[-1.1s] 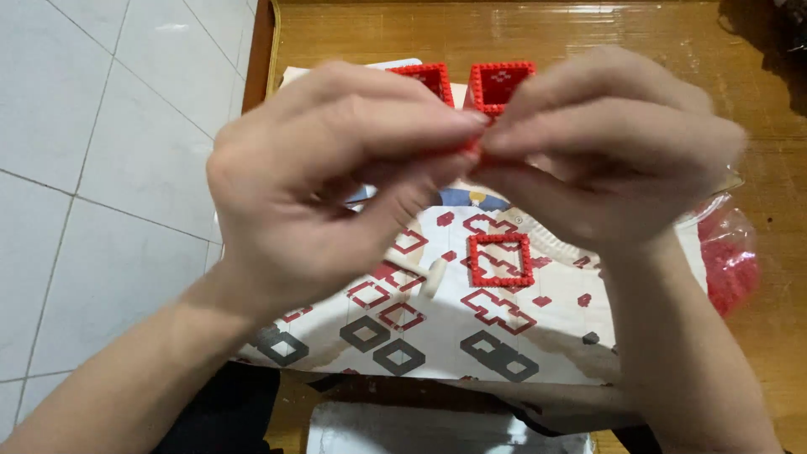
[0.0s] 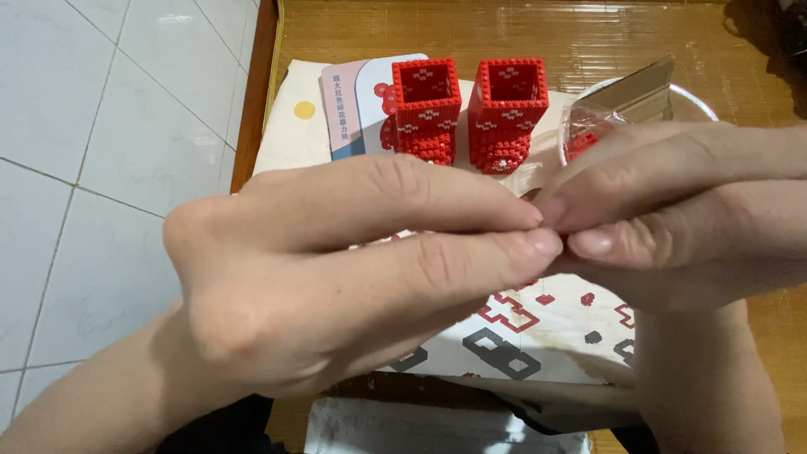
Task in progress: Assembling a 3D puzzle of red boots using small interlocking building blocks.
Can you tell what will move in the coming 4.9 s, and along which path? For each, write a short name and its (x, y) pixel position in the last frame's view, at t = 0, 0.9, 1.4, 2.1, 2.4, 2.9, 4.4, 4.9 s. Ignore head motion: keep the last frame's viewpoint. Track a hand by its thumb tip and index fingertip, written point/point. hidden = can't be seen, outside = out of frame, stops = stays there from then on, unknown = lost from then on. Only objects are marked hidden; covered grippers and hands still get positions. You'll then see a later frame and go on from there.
red block strip assembly: hidden (593, 193) (565, 184) (541, 165) (534, 161) (540, 151) hidden hidden
left hand: (458, 203)/(474, 197) (440, 197)/(454, 201) (479, 166)/(496, 175) (483, 141)/(506, 160) (491, 137)/(513, 158) (488, 129)/(510, 139) (592, 150)/(545, 184) (562, 152)/(551, 171)
right hand: (529, 266)/(581, 244) (571, 226)/(629, 187) (559, 187)/(600, 159) (531, 181)/(574, 158) (526, 181)/(562, 154) (518, 172)/(578, 91) unknown

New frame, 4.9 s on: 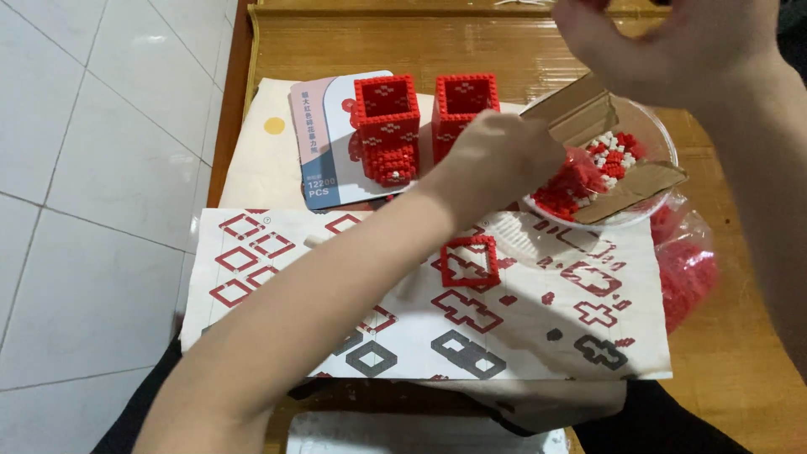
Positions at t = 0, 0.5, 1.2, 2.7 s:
red block strip assembly: hidden (477, 16) (522, 84) (527, 82)
small red building block: hidden hidden (447, 93) (495, 95)
left hand: (519, 161)/(510, 178) (520, 168)/(526, 181) (418, 95)/(434, 69) (495, 119)/(498, 62)

